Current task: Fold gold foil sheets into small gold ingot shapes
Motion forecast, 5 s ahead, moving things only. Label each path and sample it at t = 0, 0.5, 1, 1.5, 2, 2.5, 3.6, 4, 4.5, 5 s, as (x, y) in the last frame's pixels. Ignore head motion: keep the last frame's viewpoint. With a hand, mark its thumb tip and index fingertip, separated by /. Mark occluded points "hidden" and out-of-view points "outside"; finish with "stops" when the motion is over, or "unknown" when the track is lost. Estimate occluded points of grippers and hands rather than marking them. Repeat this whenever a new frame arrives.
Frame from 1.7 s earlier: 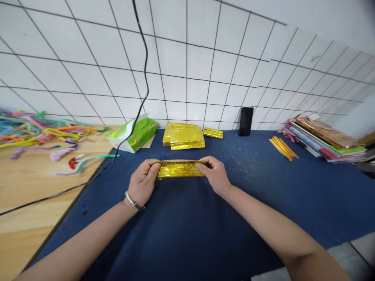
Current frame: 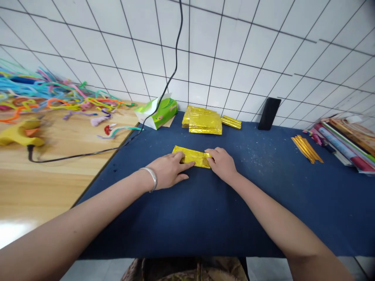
gold foil sheet with tan backing: (192, 157) (192, 156) (190, 157) (190, 160) (201, 160) (188, 158) (193, 162) (191, 158) stops
left hand: (187, 175)/(194, 163) (179, 181)/(186, 162) (178, 176)/(184, 162) (172, 174)/(177, 164) (185, 168)/(192, 154) (179, 164)/(185, 154) (191, 161)/(197, 149) (189, 160)/(194, 148) (176, 156)/(182, 146) (175, 158)/(178, 146)
right hand: (210, 157)/(206, 152) (196, 182)/(195, 165) (192, 181)/(194, 166) (202, 184)/(203, 170) (175, 167)/(185, 149) (182, 175)/(191, 156) (181, 170)/(194, 152) (186, 164)/(196, 150) (203, 164)/(204, 153) (206, 163)/(210, 151)

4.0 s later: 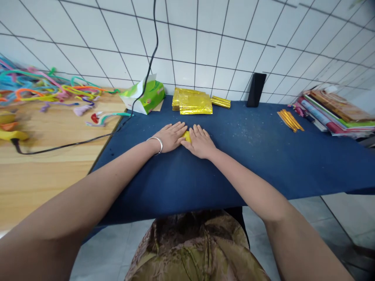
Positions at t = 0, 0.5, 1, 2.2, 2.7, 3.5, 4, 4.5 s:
left hand: (185, 138)/(188, 127) (172, 136)/(176, 127) (172, 137)/(173, 127) (172, 138)/(170, 135) (168, 136)/(168, 135) (166, 140)/(168, 141) (170, 138)/(166, 141) (171, 144)/(177, 136)
right hand: (183, 140)/(191, 128) (199, 140)/(199, 131) (202, 139)/(205, 129) (203, 139)/(205, 135) (207, 137)/(204, 138) (200, 138)/(200, 141) (201, 140)/(199, 137) (202, 141)/(199, 138)

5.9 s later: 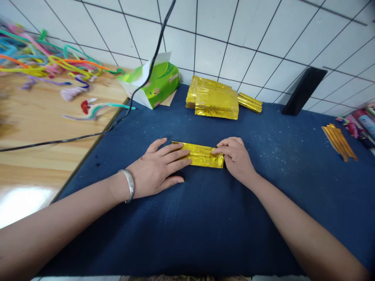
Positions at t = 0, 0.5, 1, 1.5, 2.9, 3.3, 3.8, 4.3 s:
gold foil sheet with tan backing: (198, 155) (194, 152) (203, 161) (203, 163) (197, 163) stops
left hand: (181, 177)/(193, 160) (181, 177)/(191, 158) (187, 202)/(204, 187) (200, 182)/(204, 161) (198, 184)/(194, 162) (198, 184)/(199, 154) (198, 184)/(200, 156) (197, 184)/(201, 156)
right hand: (229, 152)/(213, 153) (211, 177)/(203, 168) (208, 172)/(206, 158) (207, 176)/(206, 160) (205, 178)/(199, 158) (204, 180)/(198, 160) (203, 182)/(198, 160) (204, 186)/(198, 163)

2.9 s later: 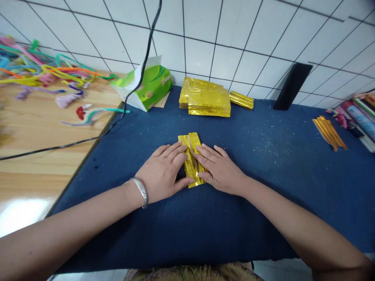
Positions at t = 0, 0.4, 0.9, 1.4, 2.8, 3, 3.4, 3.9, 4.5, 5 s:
left hand: (194, 179)/(189, 159) (193, 179)/(193, 151) (193, 179)/(194, 153) (193, 179)/(196, 153) (187, 179)/(189, 156) (187, 177)/(188, 158) (188, 174)/(186, 160) (190, 177)/(187, 159) (190, 177)/(192, 154) (190, 177)/(193, 153)
right hand: (200, 174)/(194, 155) (199, 175)/(193, 157) (198, 177)/(193, 156) (199, 180)/(193, 160) (200, 180)/(193, 161) (199, 180)/(192, 161) (200, 180)/(192, 161) (200, 182)/(192, 162) (199, 184)/(192, 164) (203, 191)/(195, 182)

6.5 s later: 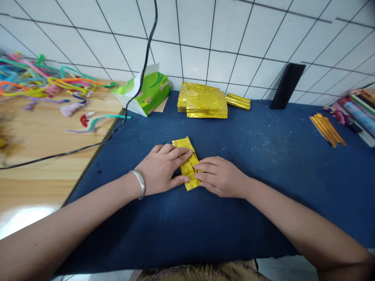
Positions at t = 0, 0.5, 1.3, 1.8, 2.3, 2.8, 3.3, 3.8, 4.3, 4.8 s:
left hand: (189, 178)/(194, 152) (190, 177)/(193, 151) (186, 168)/(192, 152) (186, 162)/(188, 144) (184, 158)/(186, 142) (184, 161)/(186, 143) (188, 170)/(191, 154) (175, 173)/(197, 167) (173, 159)/(183, 159) (175, 162)/(173, 167)
right hand: (203, 185)/(196, 178) (203, 184)/(197, 178) (205, 192)/(200, 188) (208, 173)/(201, 167) (202, 182)/(194, 171) (205, 167)/(199, 162) (204, 182)/(195, 175) (221, 161)/(208, 149) (208, 168)/(206, 169) (209, 161)/(210, 165)

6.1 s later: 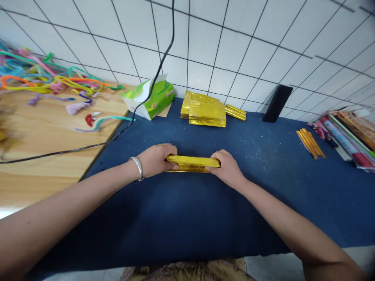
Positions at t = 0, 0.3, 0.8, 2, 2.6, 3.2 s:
gold foil sheet with tan backing: (193, 163) (199, 146) (199, 139) (198, 139) (197, 140) (194, 148)
left hand: (178, 164)/(173, 160) (185, 148)/(182, 142) (186, 149)/(195, 149) (181, 151)/(189, 151) (186, 153)/(191, 153) (186, 155)/(186, 157)
right hand: (211, 167)/(212, 163) (215, 149)/(216, 147) (215, 142)/(218, 131) (212, 156)/(214, 154) (213, 142)/(207, 133) (206, 154)/(201, 147)

